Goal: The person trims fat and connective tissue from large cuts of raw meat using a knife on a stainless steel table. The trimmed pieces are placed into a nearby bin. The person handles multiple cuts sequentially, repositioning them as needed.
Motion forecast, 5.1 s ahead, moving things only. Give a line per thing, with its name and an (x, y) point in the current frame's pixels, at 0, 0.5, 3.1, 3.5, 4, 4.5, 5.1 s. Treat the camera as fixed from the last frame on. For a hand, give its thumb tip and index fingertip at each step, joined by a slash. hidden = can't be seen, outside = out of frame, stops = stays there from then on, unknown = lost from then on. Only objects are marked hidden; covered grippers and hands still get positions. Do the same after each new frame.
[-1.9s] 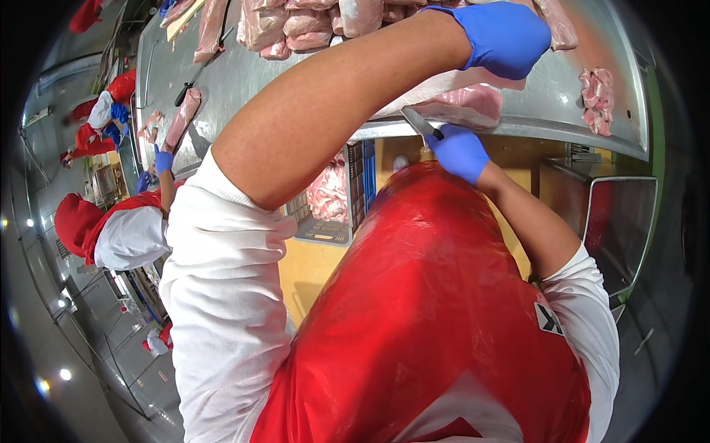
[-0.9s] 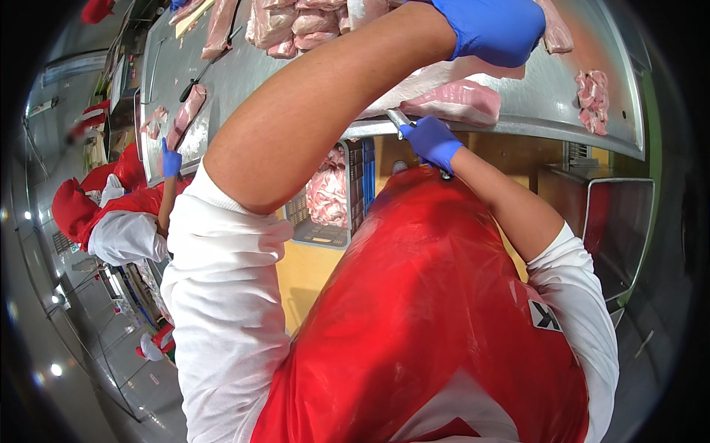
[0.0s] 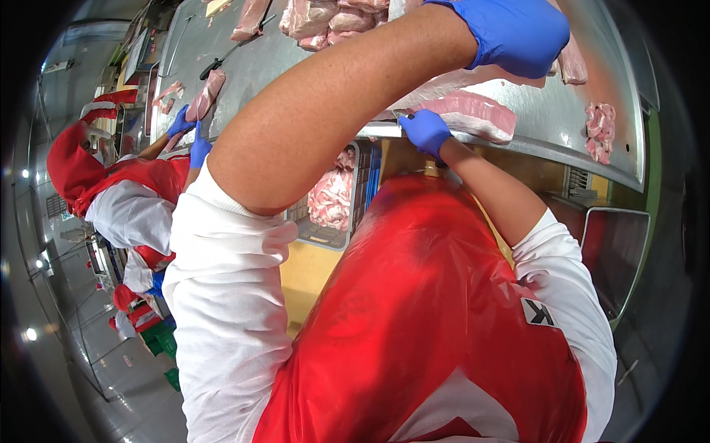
black-handled knife: (404, 115) (408, 123) (345, 85) (347, 100) (305, 125) (486, 113) (467, 108)
long pork loin: (455, 112) (455, 112) (455, 112) (455, 112) (455, 112) (455, 112) (420, 101)
long wide strip of fat: (460, 80) (448, 72) hidden hidden (196, 33) (157, 178) hidden
left hand: (535, 53)/(536, 53) (527, 32)/(522, 29) unknown
right hand: (401, 120)/(407, 126) (403, 138)/(412, 136) (347, 101)/(356, 117) (343, 109)/(348, 126) (321, 144)/(333, 155) (489, 126)/(490, 139) (477, 127)/(480, 135)

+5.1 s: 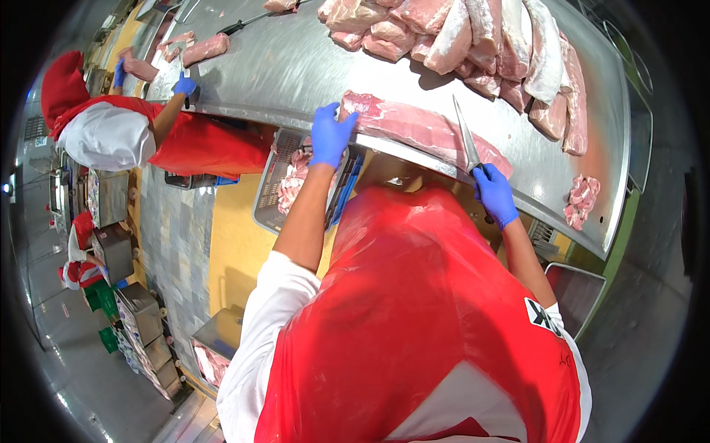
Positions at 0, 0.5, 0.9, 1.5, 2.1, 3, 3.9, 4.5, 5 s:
black-handled knife: (470, 150) (425, 148) (389, 133) (343, 107) (350, 152) (512, 192) (501, 219) (490, 173) (502, 182)
small meat scrap: hidden hidden hidden (338, 116) (308, 106) hidden hidden hidden hidden
left hand: (351, 117)/(336, 110) (337, 111)/(331, 110) (334, 115)/(327, 114) (332, 109)/(329, 108) (298, 99)/(292, 101) (357, 178)/(352, 178) (456, 176)/(475, 150) (392, 162)/(396, 134) (395, 165)/(398, 136)
right hand: (475, 170)/(474, 176) (437, 169)/(441, 171) (406, 152)/(414, 157) (354, 124)/(364, 132) (372, 161)/(382, 162) (508, 215)/(504, 212) (495, 245)/(491, 242) (498, 202)/(501, 187) (506, 210)/(510, 197)

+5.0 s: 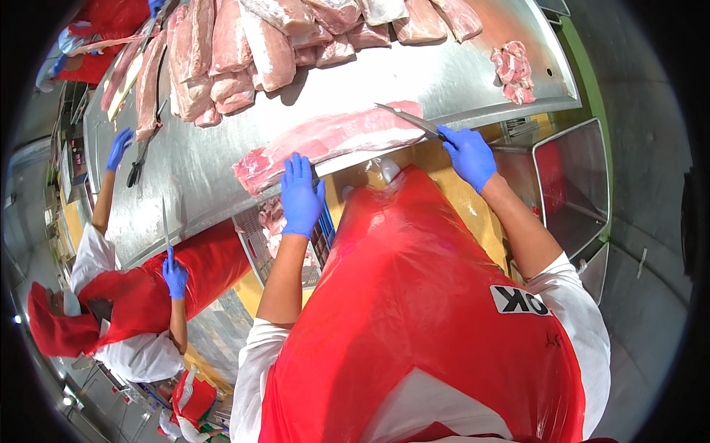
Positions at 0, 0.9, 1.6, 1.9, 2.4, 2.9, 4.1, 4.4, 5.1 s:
black-handled knife: (419, 122) (351, 139) (367, 131) (386, 127) (399, 129) (503, 65) (337, 181) (443, 151) (446, 141)
left hand: (320, 182)/(303, 157) (324, 184)/(313, 160) (326, 186)/(317, 160) (325, 187)/(316, 161) (349, 139)/(344, 117) (335, 134)/(327, 122) (308, 252)/(303, 247) (380, 153)/(383, 132) (396, 141)/(388, 124)
right hand: (443, 144)/(437, 129) (384, 155)/(376, 141) (388, 151)/(387, 142) (404, 147)/(402, 137) (436, 149)/(425, 134) (514, 102)/(518, 86) (352, 193)/(357, 185) (451, 173)/(453, 170) (454, 163)/(450, 171)

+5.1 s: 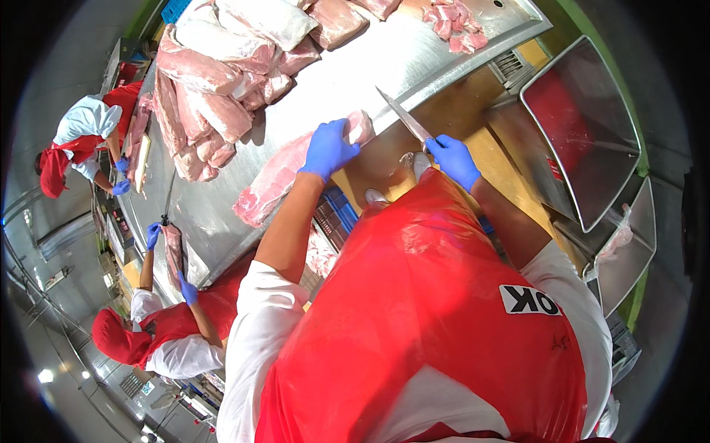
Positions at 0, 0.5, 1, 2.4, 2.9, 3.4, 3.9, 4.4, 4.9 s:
black-handled knife: (412, 123) (375, 129) (357, 133) (398, 163) (401, 169) (398, 177) (370, 154) (368, 153) (364, 158)
left hand: (358, 143)/(346, 130) (351, 155)/(346, 144) (322, 186)/(316, 178) (374, 161)/(376, 168) (380, 161)/(377, 173) (384, 165)/(381, 175) (387, 163)/(388, 176) (389, 179)/(386, 178) (389, 180)/(385, 180)
right hand: (426, 143)/(429, 152) (393, 140)/(406, 146) (380, 144)/(394, 145) (417, 176)/(424, 175) (420, 184)/(427, 182) (411, 193)/(421, 194) (402, 198)/(411, 197) (401, 199)/(413, 202) (396, 201)/(397, 203)

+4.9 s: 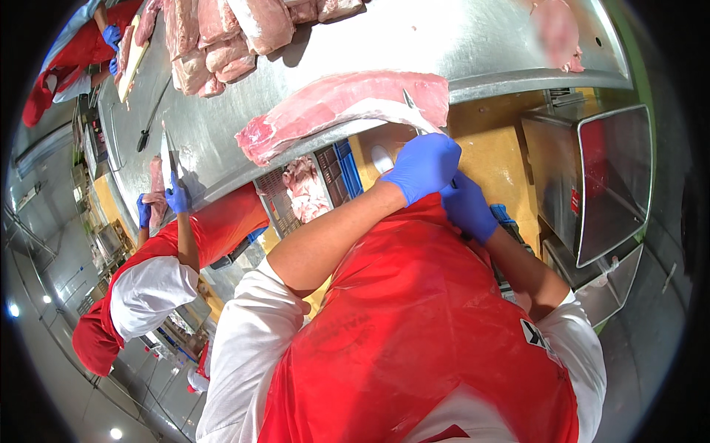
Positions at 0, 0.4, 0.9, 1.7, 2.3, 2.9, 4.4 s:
black-handled knife: (418, 122) (413, 122) (409, 124) (404, 126) (484, 110) (447, 137) (424, 165)
narrow strip of white fat: (387, 110) (387, 109) (388, 108) (377, 105) (371, 106) (368, 108) (374, 112)
left hand: (446, 159)/(440, 158) (449, 157)/(445, 160) (451, 162)/(451, 163) (492, 208)/(490, 199) (393, 123)/(388, 110) (403, 133)/(399, 121) (421, 139)/(418, 133)
right hand: (440, 183)/(439, 185) (439, 181)/(431, 176) (429, 184)/(427, 184) (413, 170)/(415, 158) (482, 135)/(482, 151) (458, 170)/(461, 177) (425, 176)/(434, 179)

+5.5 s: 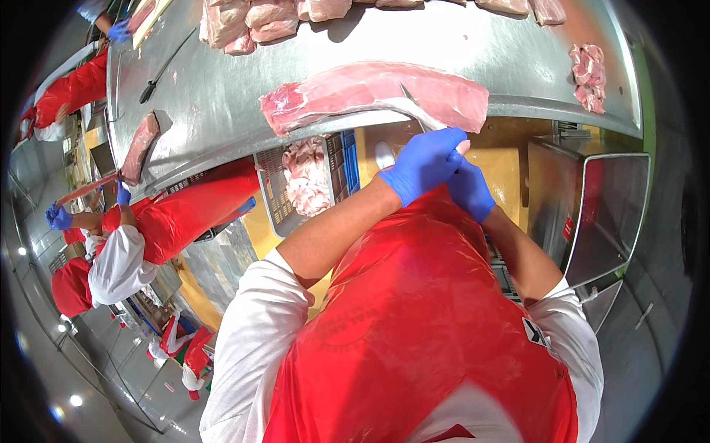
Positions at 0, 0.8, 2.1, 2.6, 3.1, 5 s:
black-handled knife: (424, 124) (423, 119) (423, 103) (416, 107) (405, 104) (389, 106)
narrow strip of white fat: (406, 107) (407, 109) (415, 108) (414, 107) (412, 112) (383, 135)
left hand: (464, 147)/(458, 149) (471, 151)/(466, 150) (469, 141)/(470, 132) (468, 142)/(469, 133) (474, 140)/(470, 132) (474, 203)/(471, 189)
right hand: (443, 167)/(443, 161) (448, 158)/(448, 152) (446, 144)/(447, 136) (425, 137)/(429, 127) (418, 131)/(425, 120) (405, 125)/(420, 125)

